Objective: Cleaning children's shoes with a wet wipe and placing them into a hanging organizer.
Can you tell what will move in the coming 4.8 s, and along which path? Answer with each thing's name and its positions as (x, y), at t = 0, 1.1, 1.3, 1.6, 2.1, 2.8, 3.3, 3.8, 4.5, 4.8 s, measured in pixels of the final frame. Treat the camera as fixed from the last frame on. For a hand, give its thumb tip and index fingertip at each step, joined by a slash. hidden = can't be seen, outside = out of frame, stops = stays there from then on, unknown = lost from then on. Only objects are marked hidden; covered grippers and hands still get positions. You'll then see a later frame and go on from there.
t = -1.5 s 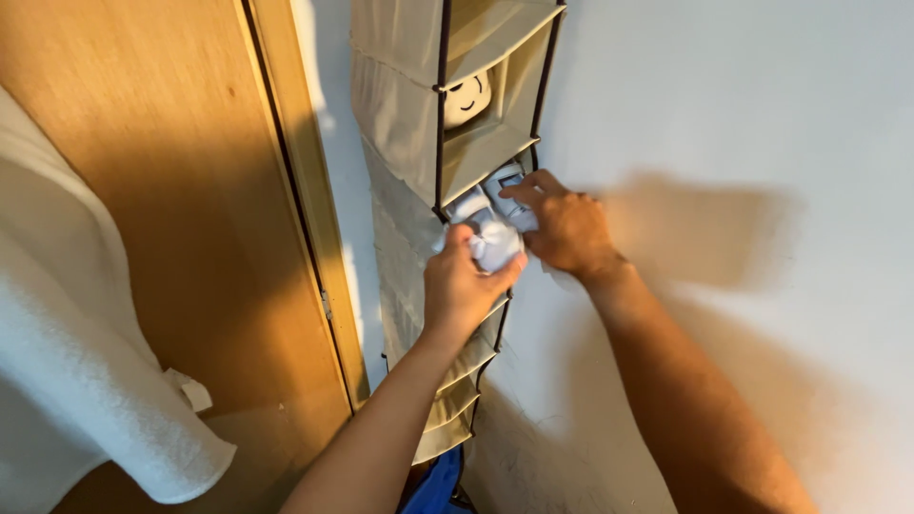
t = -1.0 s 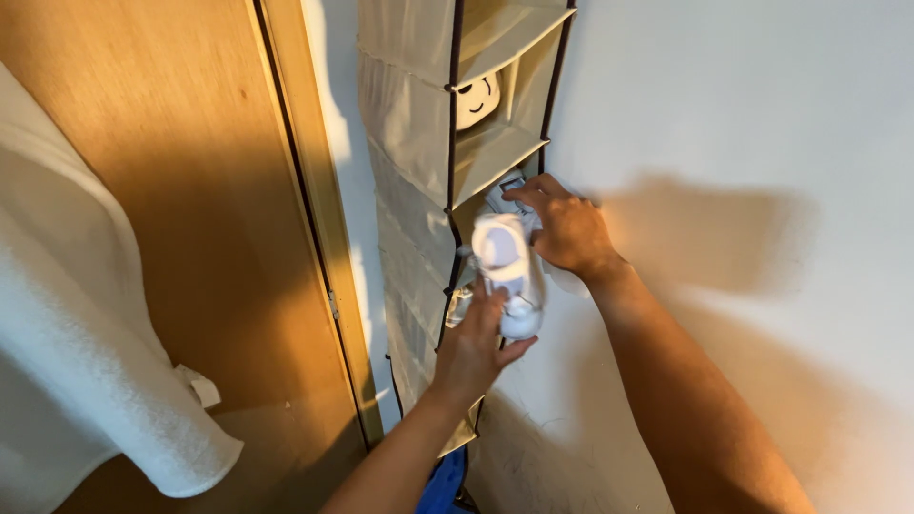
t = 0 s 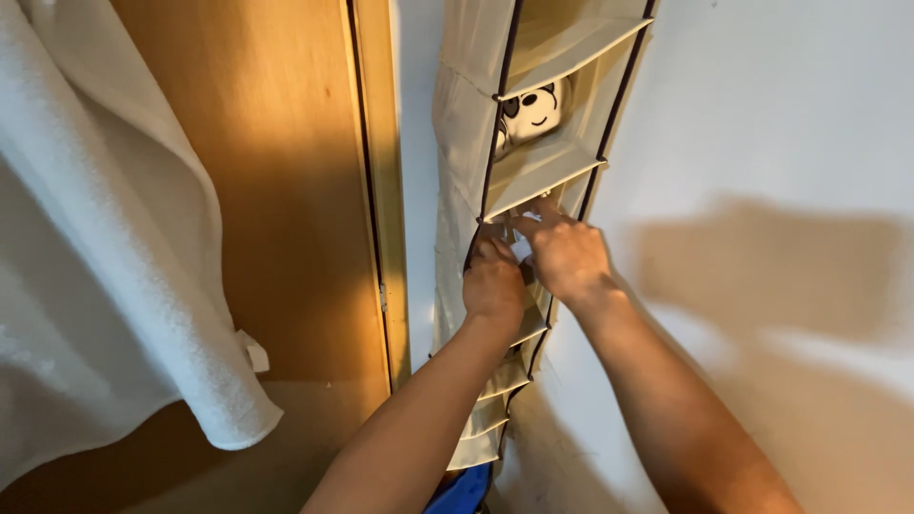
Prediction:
white baby shoe: (493, 240) (492, 257) (485, 243) (485, 243) (485, 243) (471, 265) (475, 268) (474, 260) (481, 262) hidden
white baby shoe: (524, 236) (510, 247) (518, 241) (513, 229) (501, 242) (513, 239) (506, 250) (502, 250) (512, 244) hidden
white wet wipe: hidden hidden hidden hidden (575, 275) (522, 322) (551, 301) (578, 281) hidden hidden
left hand: (503, 264)/(489, 237) (491, 322)/(487, 309) (491, 315)/(495, 296) (491, 290)/(488, 277) (483, 304)/(482, 296) (483, 323)/(482, 314) (485, 326)/(485, 318) (480, 322)/(479, 320) (484, 323)/(485, 315) (487, 324)/(484, 324)
right hand: (539, 254)/(513, 221) (524, 262)/(501, 226) (525, 264)/(518, 225) (507, 253)/(521, 211) (513, 251)/(503, 229) (485, 285)/(470, 251) (476, 284)/(474, 247) (508, 265)/(502, 235) (488, 279)/(498, 252) (477, 263)/(488, 248)

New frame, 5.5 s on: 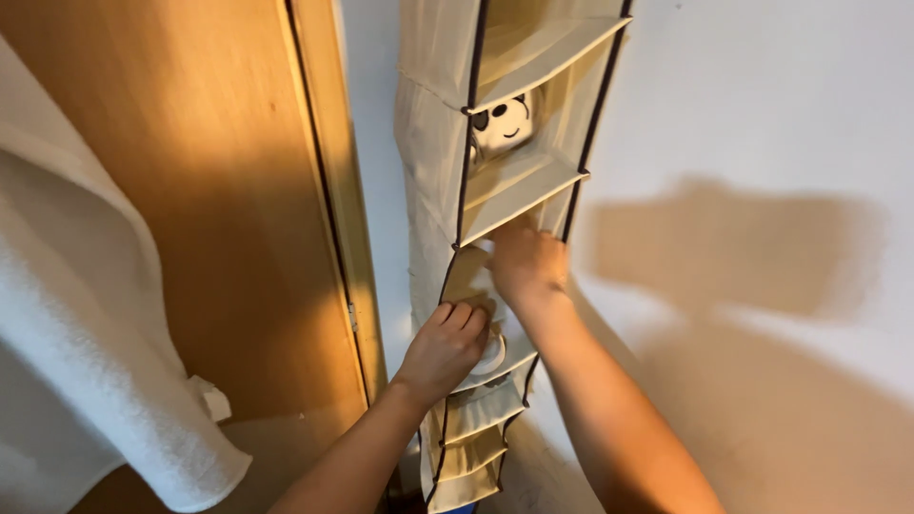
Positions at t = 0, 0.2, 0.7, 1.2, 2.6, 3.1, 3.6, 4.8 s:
white wet wipe: hidden (529, 294) (591, 467) outside outside outside outside outside
left hand: (473, 340)/(475, 330) (479, 347)/(478, 330) (508, 467)/(510, 449) outside outside outside outside outside
right hand: (490, 267)/(506, 250) (520, 309)/(532, 279) (611, 467)/(618, 414) outside outside outside outside outside

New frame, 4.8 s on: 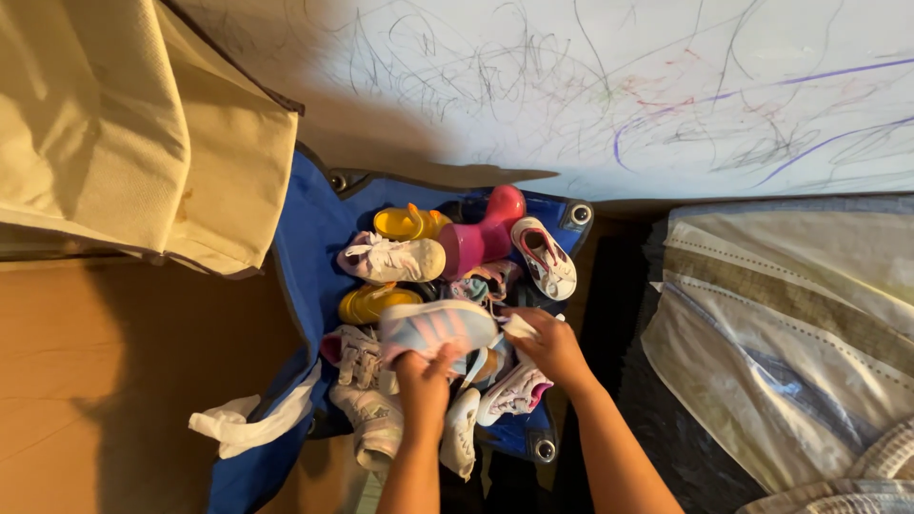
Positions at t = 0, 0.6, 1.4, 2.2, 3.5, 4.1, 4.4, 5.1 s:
white wet wipe: (520, 327) (555, 324) (500, 334) (664, 452) outside outside outside hidden
blue sneaker with pink stripes: (438, 331) (426, 347) (421, 355) (429, 430) hidden hidden hidden hidden
left hand: (451, 345)/(449, 339) (446, 358)/(439, 364) (443, 368)/(435, 372) (490, 479)/(503, 426) unknown
right hand: (510, 343)/(505, 317) (507, 338)/(507, 333) (511, 334)/(499, 318) (661, 430)/(631, 400) outside outside outside unknown

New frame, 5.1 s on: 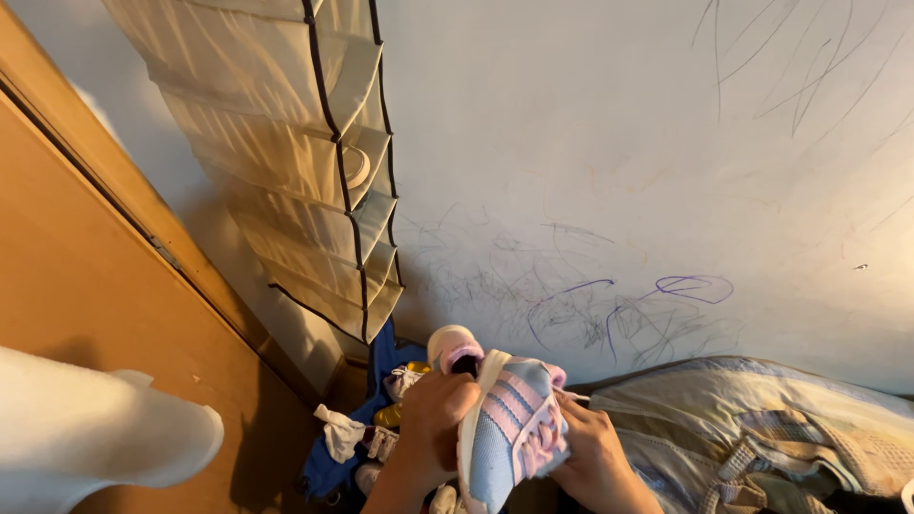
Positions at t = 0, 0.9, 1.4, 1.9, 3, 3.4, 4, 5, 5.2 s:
white wet wipe: (571, 398) (571, 413) (570, 417) (601, 408) (538, 452) (563, 451) (658, 366) (637, 344) (526, 370)
blue sneaker with pink stripes: (457, 354) (490, 358) (478, 355) (477, 355) (495, 365) (507, 391) (469, 389) (448, 405) (460, 408)
blue sneaker with pink stripes: (511, 428) (445, 413) (487, 431) (541, 431) hidden hidden (595, 385) (517, 371) (519, 364)
left hand: (498, 423)/(470, 411) (486, 503)/(469, 488) (483, 444)/(475, 424) (488, 414)/(504, 398) (513, 478)/(506, 476) (485, 396)/(495, 362) (435, 349)/(503, 345) (416, 453)/(470, 435) (411, 402)/(466, 388)
right hand: (529, 457)/(525, 419) (516, 445)/(505, 427) (559, 414)/(557, 367) (579, 416)/(574, 368) (530, 449)/(525, 405) (554, 442)/(549, 400) (613, 358)/(618, 321) (619, 357)/(655, 324) (510, 414)/(546, 339)

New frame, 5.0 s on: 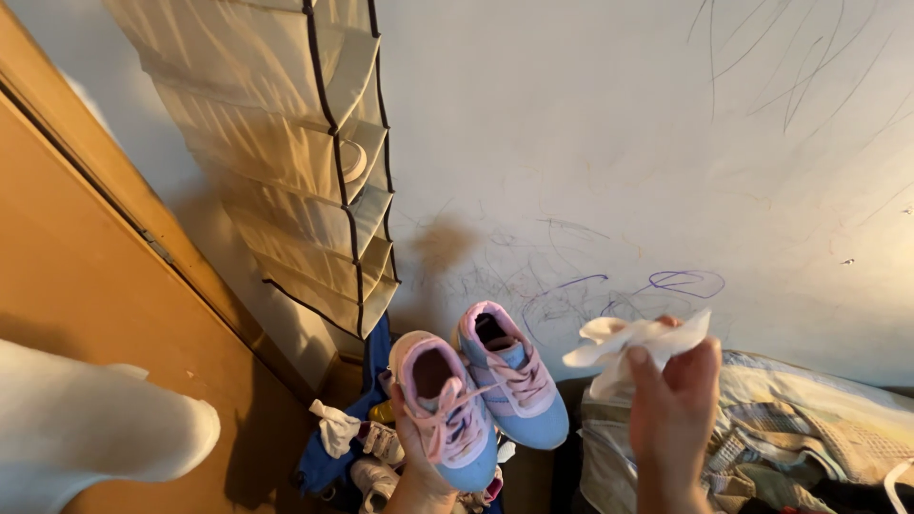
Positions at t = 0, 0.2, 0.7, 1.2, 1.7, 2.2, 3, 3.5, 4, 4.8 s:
white wet wipe: (633, 347) (522, 375) (516, 412) (522, 438) (524, 466) (552, 414) (557, 417) (582, 440) (629, 401) (568, 489)
blue sneaker with pink stripes: (444, 410) (456, 412) (440, 395) (472, 385) (470, 386) (477, 397) (463, 365) (467, 378) (442, 394) (473, 408)
blue sneaker with pink stripes: (513, 374) (514, 367) (498, 349) (541, 350) (534, 344) (530, 341) (525, 326) (522, 339) (498, 364) (484, 330)
left hand: (412, 460)/(466, 440) (406, 408)/(461, 392) (385, 394)/(441, 358) (428, 373)/(480, 342) (417, 372)/(476, 355) (428, 373)/(477, 349) (410, 354)/(455, 324) (419, 360)/(467, 329) (391, 360)/(451, 332) (445, 381)/(487, 337)
right hand: (615, 360)/(651, 327) (506, 421)/(541, 344) (545, 414)/(547, 370) (537, 413)/(535, 409) (519, 453)/(530, 444) (534, 414)/(539, 380) (548, 476)/(554, 445) (579, 427)/(576, 409) (641, 365)/(645, 381) (524, 459)/(525, 441)

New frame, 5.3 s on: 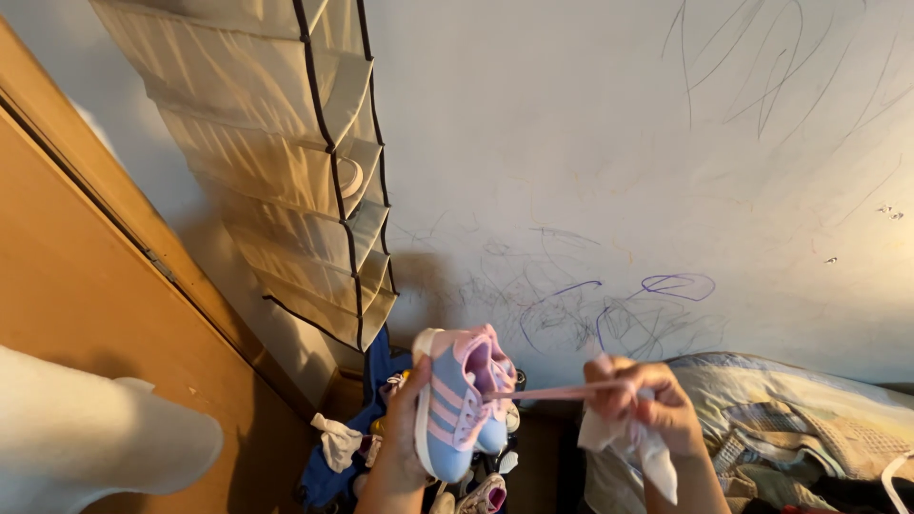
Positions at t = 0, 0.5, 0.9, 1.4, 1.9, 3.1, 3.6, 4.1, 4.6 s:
white wet wipe: (634, 443) (613, 441) (579, 437) (574, 449) (565, 467) (599, 481) (600, 465) (606, 449) (557, 465)
blue sneaker with pink stripes: (453, 403) (460, 405) (479, 412) (473, 413) (481, 419) (480, 420) (480, 418) (477, 421) (490, 426)
blue sneaker with pink stripes: (496, 397) (501, 407) (509, 398) (511, 411) (502, 354) (531, 423) (529, 424) (517, 422) (508, 362)
left hand: (421, 355)/(486, 344) (429, 353)/(497, 352) (451, 366)/(508, 360) (444, 368)/(507, 363) (464, 375)/(504, 373) (456, 363)/(507, 372) (456, 362)/(511, 369) (455, 367)/(507, 375) (480, 378)/(507, 366)
right hand: (643, 425)/(616, 425) (566, 410)/(557, 390) (549, 372)/(544, 376) (567, 377)/(563, 357) (526, 412)/(528, 402) (551, 423)/(544, 383) (565, 399)/(556, 383) (567, 390)/(569, 381) (532, 405)/(535, 399)

